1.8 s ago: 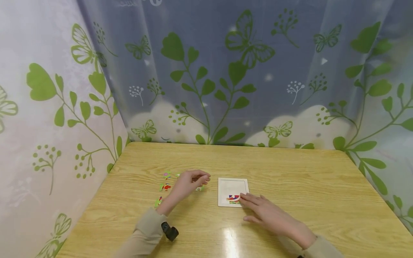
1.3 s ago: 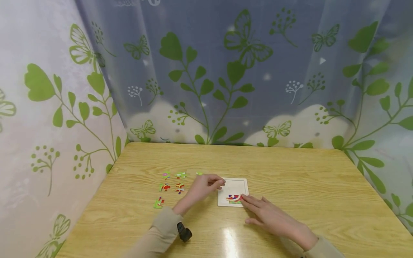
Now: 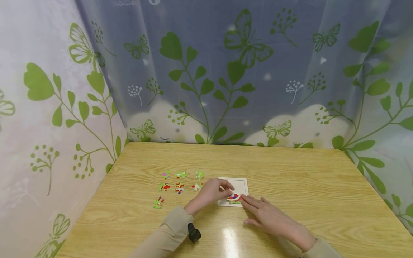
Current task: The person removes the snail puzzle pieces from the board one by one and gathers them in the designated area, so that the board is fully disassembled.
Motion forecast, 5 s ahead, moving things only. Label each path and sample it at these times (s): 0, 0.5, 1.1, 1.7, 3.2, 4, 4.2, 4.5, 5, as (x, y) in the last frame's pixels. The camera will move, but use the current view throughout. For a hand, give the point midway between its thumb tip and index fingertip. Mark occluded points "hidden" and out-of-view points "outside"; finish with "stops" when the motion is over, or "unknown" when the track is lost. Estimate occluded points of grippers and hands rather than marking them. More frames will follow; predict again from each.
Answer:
red, white and blue striped puzzle piece: (234, 199) (234, 198) (230, 197) (219, 195) (180, 199) (179, 204) stops
left hand: (231, 189) (231, 192) (228, 190) (217, 188) (180, 190) (178, 198) (178, 197) (182, 186) (197, 175)

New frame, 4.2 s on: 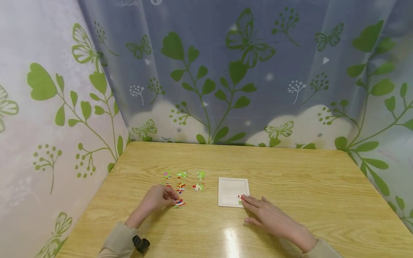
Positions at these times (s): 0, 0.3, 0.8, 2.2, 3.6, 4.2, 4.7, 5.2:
left hand: (179, 197) (183, 186) (198, 175) (241, 184) (242, 192) (242, 194) (243, 191) (243, 186)

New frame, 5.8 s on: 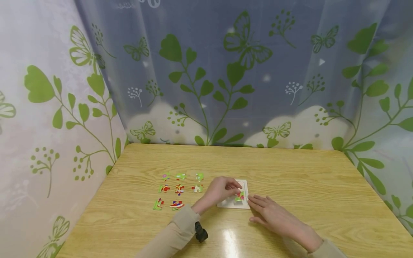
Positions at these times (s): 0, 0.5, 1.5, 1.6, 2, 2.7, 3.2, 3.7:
green and red corner puzzle piece: (240, 196) (233, 195) (215, 194) (213, 194) (206, 194) (197, 192) (196, 197) (198, 202)
left hand: (239, 187) (233, 187) (215, 186) (213, 186) (206, 185) (198, 183) (199, 187) (200, 194)

